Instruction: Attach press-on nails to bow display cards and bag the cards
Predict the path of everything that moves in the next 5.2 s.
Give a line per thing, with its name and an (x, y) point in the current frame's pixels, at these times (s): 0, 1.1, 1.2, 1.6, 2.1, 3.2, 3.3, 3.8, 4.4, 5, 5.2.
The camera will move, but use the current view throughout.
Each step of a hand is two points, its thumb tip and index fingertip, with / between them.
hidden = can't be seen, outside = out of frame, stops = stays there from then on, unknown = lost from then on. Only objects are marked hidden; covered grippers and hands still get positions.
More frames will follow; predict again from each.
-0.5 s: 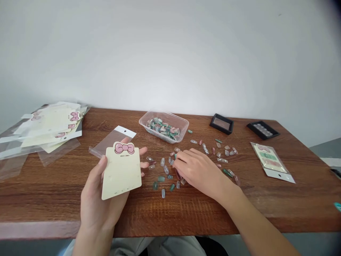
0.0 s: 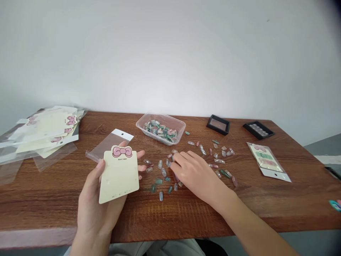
cream display card with pink bow: (119, 175) (119, 177) (119, 177) (121, 177) (132, 176) (168, 183) (168, 182) (168, 182) (168, 183) (162, 181) (161, 181)
wide silver glitter press-on nail: (202, 149) (203, 151) (203, 151) (203, 151) (212, 141) (162, 176) (162, 176) (162, 176) (162, 174) (154, 174) (152, 174)
left hand: (109, 157)/(123, 144) (109, 160)/(123, 146) (109, 160)/(123, 146) (110, 161)/(124, 145) (116, 161)/(128, 147) (155, 162)/(167, 152) (155, 162)/(167, 152) (156, 161)/(169, 152) (164, 168)/(167, 153) (162, 169)/(164, 156) (161, 168)/(163, 157)
right hand: (181, 164)/(178, 172) (206, 153)/(204, 152) (206, 153)/(204, 153) (204, 152)/(204, 154) (212, 143)/(210, 142) (168, 180)/(166, 175) (168, 179)/(166, 175) (168, 181)/(165, 176) (169, 181)/(167, 181) (207, 143)/(205, 140) (205, 146)/(204, 142)

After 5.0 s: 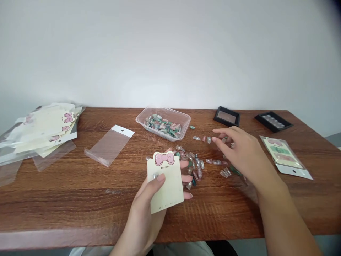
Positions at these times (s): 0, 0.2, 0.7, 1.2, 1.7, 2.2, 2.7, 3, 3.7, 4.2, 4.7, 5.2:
cream display card with pink bow: (165, 182) (164, 182) (151, 180) (151, 179) (151, 179) (151, 179) (151, 178) (150, 178) (160, 179) (161, 180) (162, 179) (158, 177)
wide silver glitter press-on nail: (156, 176) (154, 175) hidden hidden hidden (143, 176) (142, 174) (141, 174) (155, 176) (156, 176) (156, 176) (151, 175)
small silvery press-on nail: (209, 140) (209, 140) (209, 140) (202, 153) stops
pale translucent press-on nail: (217, 162) (217, 162) (217, 162) (217, 162) (217, 162) (218, 165) (214, 160) (214, 160) (159, 194) (158, 193) (157, 193) (153, 190)
left hand: (165, 169)/(167, 153) (163, 168)/(166, 154) (147, 166)/(153, 148) (144, 165)/(152, 150) (143, 165)/(152, 149) (145, 165)/(152, 149) (144, 164)/(152, 149) (135, 161)/(152, 147) (146, 164)/(172, 160) (148, 163)/(173, 160) (149, 163)/(174, 160) (144, 163)/(172, 161)
right hand: (215, 138)/(212, 134) (213, 141)/(210, 137) (210, 142)/(209, 142) (205, 154)/(202, 153) (217, 166)/(219, 165) (220, 166)/(220, 163) (215, 162)/(218, 162) (216, 162)/(215, 161) (167, 196)/(163, 193) (165, 194)/(160, 191) (165, 193)/(159, 193) (161, 203)/(152, 186)

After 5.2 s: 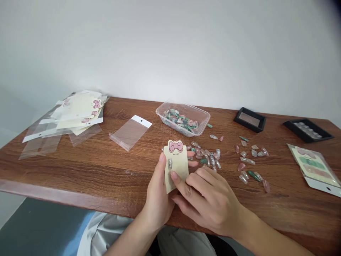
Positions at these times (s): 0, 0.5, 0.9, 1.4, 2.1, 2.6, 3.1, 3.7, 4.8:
cream display card with pink bow: (176, 166) (176, 167) (163, 163) (155, 161) (154, 160) (154, 161) (163, 162) (181, 171) (182, 171)
wide silver glitter press-on nail: (170, 164) (169, 164) (154, 158) (145, 156) (145, 156) (144, 156) (153, 159) (172, 167) (173, 168)
pale translucent press-on nail: (171, 177) (169, 179) (157, 174) (148, 171) (147, 171) (146, 171) (154, 173) (174, 182) (175, 182)
silver-gray press-on nail: hidden hidden (189, 156) (189, 156) (188, 158) (189, 162) (198, 154) (186, 180) (181, 180)
left hand: (164, 152)/(191, 154) (161, 152)/(192, 155) (146, 146)/(172, 141) (140, 144)/(158, 133) (140, 143)/(158, 132) (138, 143)/(160, 133) (144, 144)/(163, 132) (165, 152)/(184, 142) (166, 153)/(188, 146)
right hand: (177, 190)/(171, 173) (180, 197)/(169, 179) (211, 162)/(204, 158) (192, 159)/(188, 153) (192, 160)/(188, 162) (196, 162)/(188, 161) (203, 157)/(197, 153) (193, 181)/(186, 178) (187, 181)/(181, 177)

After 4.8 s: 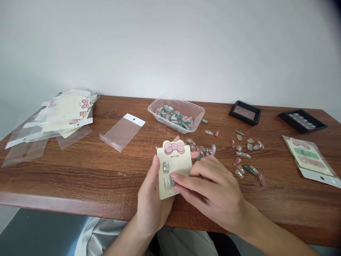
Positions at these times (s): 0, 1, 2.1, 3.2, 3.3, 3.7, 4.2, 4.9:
cream display card with pink bow: (175, 170) (156, 163) (133, 156) (136, 157) (136, 157) (138, 157) (140, 158) (156, 166)
wide silver glitter press-on nail: (166, 167) (145, 159) (120, 150) (123, 151) (124, 151) (126, 152) (127, 152) (146, 160)
pale translucent press-on nail: (167, 183) (148, 175) (124, 167) (126, 169) (127, 170) (128, 170) (130, 171) (148, 179)
silver-gray press-on nail: (173, 181) (154, 171) (130, 164) (132, 166) (132, 166) (134, 167) (135, 168) (153, 176)
blue-gray glitter press-on nail: (173, 185) (173, 185) (173, 185) (173, 185) (173, 185) (173, 185) (173, 185) (186, 174)
left hand: (157, 153)/(181, 143) (139, 147)/(163, 137) (125, 148)/(139, 130) (128, 148)/(144, 134) (129, 148)/(146, 136) (132, 149)/(147, 136) (132, 150)/(149, 135) (150, 155)/(173, 147)
right hand: (180, 180)/(174, 176) (205, 169)/(194, 161) (185, 169)/(187, 174) (182, 172)/(183, 173) (182, 172)/(183, 173) (184, 170)/(182, 171) (175, 185)/(177, 180) (192, 174)/(186, 171)

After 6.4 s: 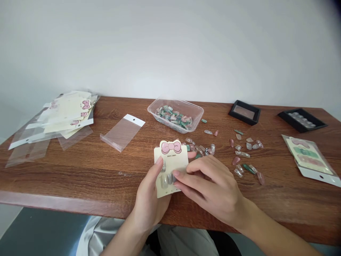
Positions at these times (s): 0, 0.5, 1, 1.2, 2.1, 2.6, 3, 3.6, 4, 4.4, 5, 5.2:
cream display card with pink bow: (172, 169) (145, 158) (136, 157) (139, 157) (141, 157) (146, 159) (166, 166) (166, 166) (166, 166) (165, 165) (155, 158) (154, 159)
wide silver glitter press-on nail: (164, 166) (133, 156) (124, 153) (127, 153) (130, 153) (134, 154) (156, 160) (156, 162) (156, 163) (157, 163) (143, 156) (143, 156)
pale translucent press-on nail: (164, 181) (144, 175) (126, 170) (129, 170) (132, 170) (136, 171) (157, 178) hidden hidden hidden hidden hidden
silver-gray press-on nail: (170, 178) (151, 172) (134, 165) (136, 166) (139, 166) (144, 167) (163, 176) (164, 176) hidden hidden hidden hidden
blue-gray glitter press-on nail: (174, 178) (157, 170) (139, 163) (142, 164) (145, 164) (149, 165) (168, 174) (169, 175) hidden hidden hidden hidden
teal glitter press-on nail: hidden hidden (181, 169) (181, 169) (183, 161) (187, 158) (177, 176) (173, 175) (173, 175) (173, 173) (165, 168) (163, 166)
left hand: (165, 155)/(186, 155) (156, 162)/(154, 138) (133, 152)/(142, 132) (135, 151)/(143, 132) (141, 149)/(148, 135) (146, 151)/(148, 134) (166, 159)/(174, 144) (168, 160)/(175, 146) (171, 164)/(175, 145) (177, 171)/(179, 152) (170, 161)/(164, 145) (164, 157)/(161, 141)
right hand: (181, 177)/(177, 176) (201, 156)/(197, 152) (183, 169)/(181, 169) (183, 168)/(182, 169) (186, 163)/(185, 162) (190, 160)/(188, 159) (182, 177)/(179, 175) (179, 177)/(175, 175) (179, 176)/(175, 175) (180, 174)/(175, 172) (196, 174)/(196, 178) (196, 181)/(194, 186)

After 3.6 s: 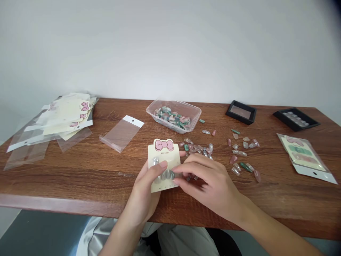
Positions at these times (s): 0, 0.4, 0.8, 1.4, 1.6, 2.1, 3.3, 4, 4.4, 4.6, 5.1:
cream display card with pink bow: (165, 166) (165, 166) (165, 165) (154, 158) (153, 158) (154, 159) (153, 159) (159, 161) (168, 167) stops
wide silver glitter press-on nail: (156, 161) (156, 162) (156, 163) (143, 156) (142, 156) (143, 156) (141, 155) (148, 157) (158, 163) stops
silver-gray press-on nail: (163, 176) hidden hidden hidden hidden (151, 168) (151, 169) (157, 170) (167, 178) stops
blue-gray glitter press-on nail: (168, 174) hidden hidden hidden hidden (156, 167) (156, 166) (162, 169) (171, 176) stops
teal glitter press-on nail: (172, 174) (172, 174) (171, 172) (164, 167) (162, 165) (161, 165) (161, 165) (167, 168) (176, 176) stops
small clear pinkish press-on nail: (187, 179) (187, 179) (187, 179) (187, 179) (187, 179) (187, 178) (189, 172) (191, 166) (183, 176) stops
left hand: (166, 159)/(173, 146) (170, 163)/(174, 145) (176, 170)/(178, 151) (169, 161)/(163, 145) (163, 156)/(159, 141) (158, 154)/(158, 139) (157, 155)/(156, 139) (161, 155)/(164, 143) (172, 161)/(180, 155) stops
right hand: (177, 176)/(174, 174) (178, 175)/(174, 174) (179, 173)/(174, 171) (194, 172)/(195, 177) (195, 179)/(193, 184) (189, 179)/(191, 178) (195, 173)/(192, 173) (195, 166)/(193, 166) (188, 175)/(184, 176) (187, 176)/(183, 177) (185, 176)/(183, 176)

